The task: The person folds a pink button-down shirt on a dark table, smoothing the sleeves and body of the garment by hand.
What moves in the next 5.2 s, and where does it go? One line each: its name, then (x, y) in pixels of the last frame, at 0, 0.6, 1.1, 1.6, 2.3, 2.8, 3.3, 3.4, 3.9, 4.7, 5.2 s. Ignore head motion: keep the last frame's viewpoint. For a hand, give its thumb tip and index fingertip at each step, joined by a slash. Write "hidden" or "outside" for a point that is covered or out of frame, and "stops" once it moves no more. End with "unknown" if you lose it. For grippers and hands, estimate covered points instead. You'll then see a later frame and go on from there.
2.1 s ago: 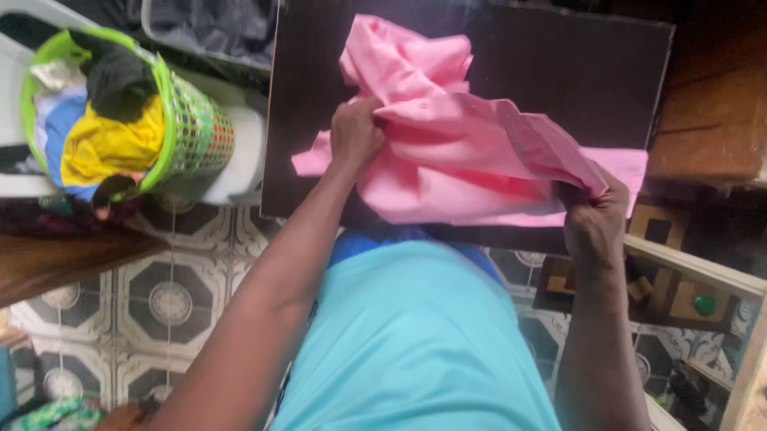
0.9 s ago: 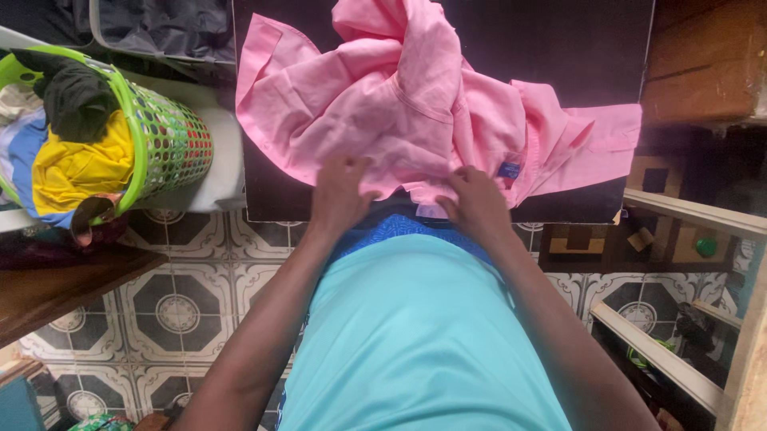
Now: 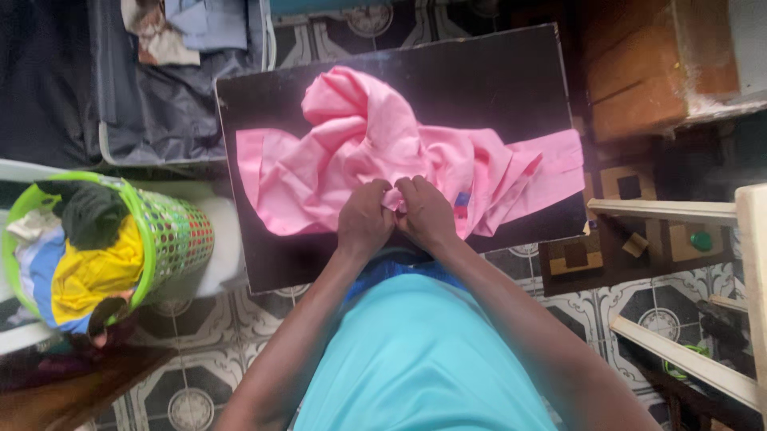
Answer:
pink button-down shirt: (395, 162) (399, 161) (401, 161) (399, 166) (396, 166) (394, 169) (401, 172) (400, 171) (397, 171) (397, 177) (406, 178)
left hand: (384, 204)/(387, 189) (383, 201)/(381, 186) (394, 200)/(381, 177) (393, 201)/(383, 182) (390, 207)/(385, 191) (401, 199)/(385, 186) (398, 192)/(381, 188) (401, 195)/(386, 192) (394, 198)/(383, 180) (397, 196)/(380, 184) (395, 212)/(386, 192)
right hand: (401, 208)/(398, 187) (398, 202)/(396, 186) (389, 204)/(394, 177) (397, 218)/(393, 187) (411, 199)/(406, 183) (408, 193)/(405, 185) (408, 204)/(412, 195) (407, 202)/(415, 196) (405, 201)/(406, 182) (387, 198)/(405, 185) (411, 192)/(414, 187)

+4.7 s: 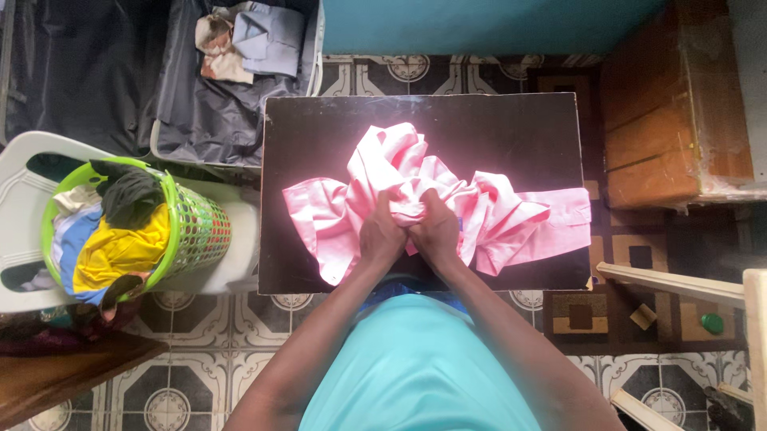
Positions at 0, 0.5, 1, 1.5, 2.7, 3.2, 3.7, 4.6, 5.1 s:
pink button-down shirt: (413, 194) (422, 197) (420, 198) (421, 198) (421, 204) (416, 206) stops
left hand: (411, 211)/(397, 198) (406, 226)/(401, 206) (408, 208)/(395, 209) (406, 211)/(392, 200) (404, 219)/(399, 202) (406, 214)/(398, 212) (399, 211)/(392, 196) (401, 226)/(400, 212) (409, 219)/(399, 207)
right hand: (401, 211)/(420, 203) (424, 211)/(427, 207) (414, 219)/(420, 217) (408, 225)/(416, 216) (425, 213)/(432, 210) (418, 221)/(423, 202) (423, 225)/(423, 206) (424, 213)/(431, 203) (430, 215)/(434, 204)

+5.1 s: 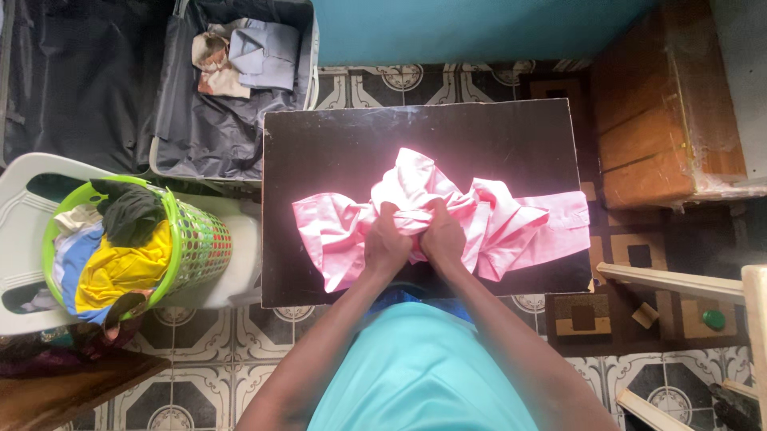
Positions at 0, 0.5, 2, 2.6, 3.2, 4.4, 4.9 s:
left hand: (406, 222)/(395, 210) (406, 219)/(392, 210) (406, 217)/(394, 198) (379, 204)/(373, 191) (414, 223)/(418, 217) (386, 199)/(410, 200) (384, 195)/(398, 200)
right hand: (427, 217)/(431, 206) (421, 221)/(420, 213) (423, 214)/(428, 207) (394, 227)/(400, 213) (428, 212)/(424, 199) (413, 211)/(417, 198) (412, 217)/(410, 198)

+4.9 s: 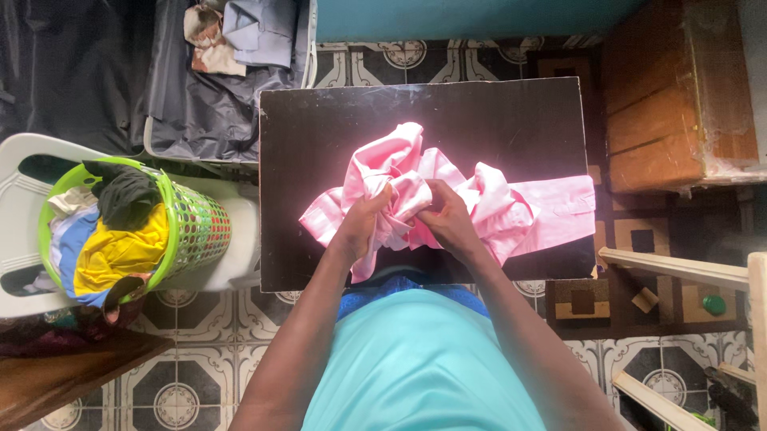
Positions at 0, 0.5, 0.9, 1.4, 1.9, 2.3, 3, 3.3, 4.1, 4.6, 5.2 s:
left hand: (387, 183)/(401, 188) (391, 189)/(399, 193) (379, 184)/(382, 190) (301, 161)/(319, 159) (257, 165)/(271, 171) (253, 155)/(220, 164) (353, 200)/(350, 198) (345, 196)/(341, 196) (303, 158)/(298, 145) (349, 212)/(336, 175) (420, 197)/(409, 156)
right hand: (415, 207)/(413, 186) (438, 188)/(427, 190) (452, 179)/(447, 180) (512, 154)/(496, 155) (601, 148)/(576, 150) (633, 155)/(605, 150) (639, 160)/(606, 146) (638, 163)/(607, 154) (610, 152)/(604, 156) (581, 169)/(577, 173) (523, 176)/(516, 180)

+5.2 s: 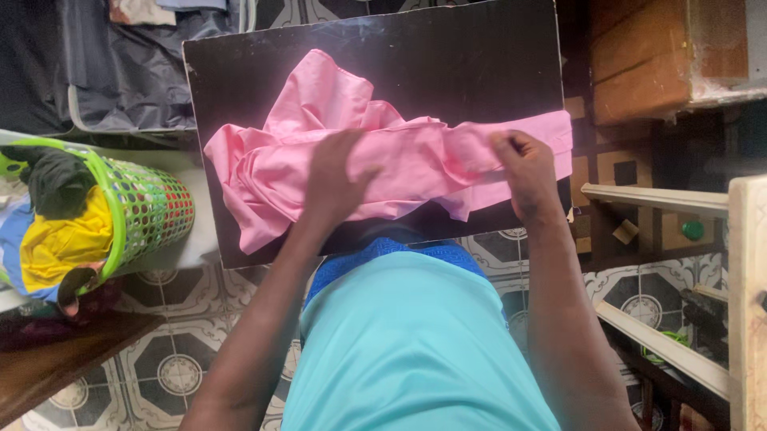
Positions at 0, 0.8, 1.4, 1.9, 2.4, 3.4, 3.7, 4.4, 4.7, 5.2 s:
pink button-down shirt: (378, 162) (349, 160) (343, 157) (337, 158) (337, 157) (346, 153) (349, 154) (349, 150) (356, 155) (378, 153)
left hand: (379, 171)/(361, 126) (348, 158)/(354, 142) (334, 148)/(325, 144) (320, 157)/(348, 157) (317, 155)/(343, 170) (329, 145)/(353, 120) (361, 159)/(367, 150) (389, 194)/(389, 172) (397, 214)/(398, 194) (282, 223)/(285, 222)
right hand: (491, 136)/(485, 140) (402, 158)/(402, 137) (396, 154)/(396, 148) (380, 162)/(374, 161) (380, 175)/(374, 168) (381, 160)/(369, 147) (400, 159)/(421, 116) (392, 160)/(395, 137) (420, 123)/(423, 109) (594, 42)/(604, 29)

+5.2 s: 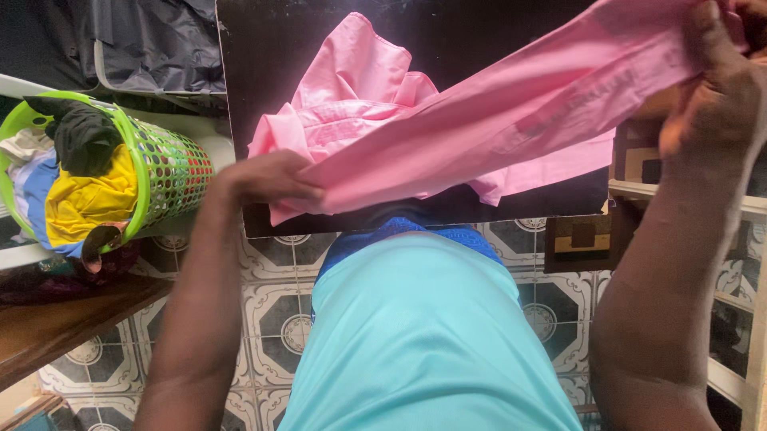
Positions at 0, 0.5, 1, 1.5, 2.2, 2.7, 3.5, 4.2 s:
pink button-down shirt: (431, 132) (418, 132) (408, 134) (405, 133) (399, 123) (393, 68) (390, 125) (396, 127)
left hand: (319, 197)/(320, 196) (312, 110)/(307, 85) (321, 185)/(312, 128) (310, 176)/(307, 144) (283, 105)/(283, 109) (152, 40)/(147, 30) (364, 172)/(347, 179) (343, 136)/(337, 110)
right hand: (695, 27)/(706, 13) (635, 134)/(657, 122) (508, 171)/(530, 135) (517, 164)/(535, 135) (534, 108)/(531, 106) (643, 14)/(632, 0) (518, 137)/(527, 148) (550, 127)/(542, 112)

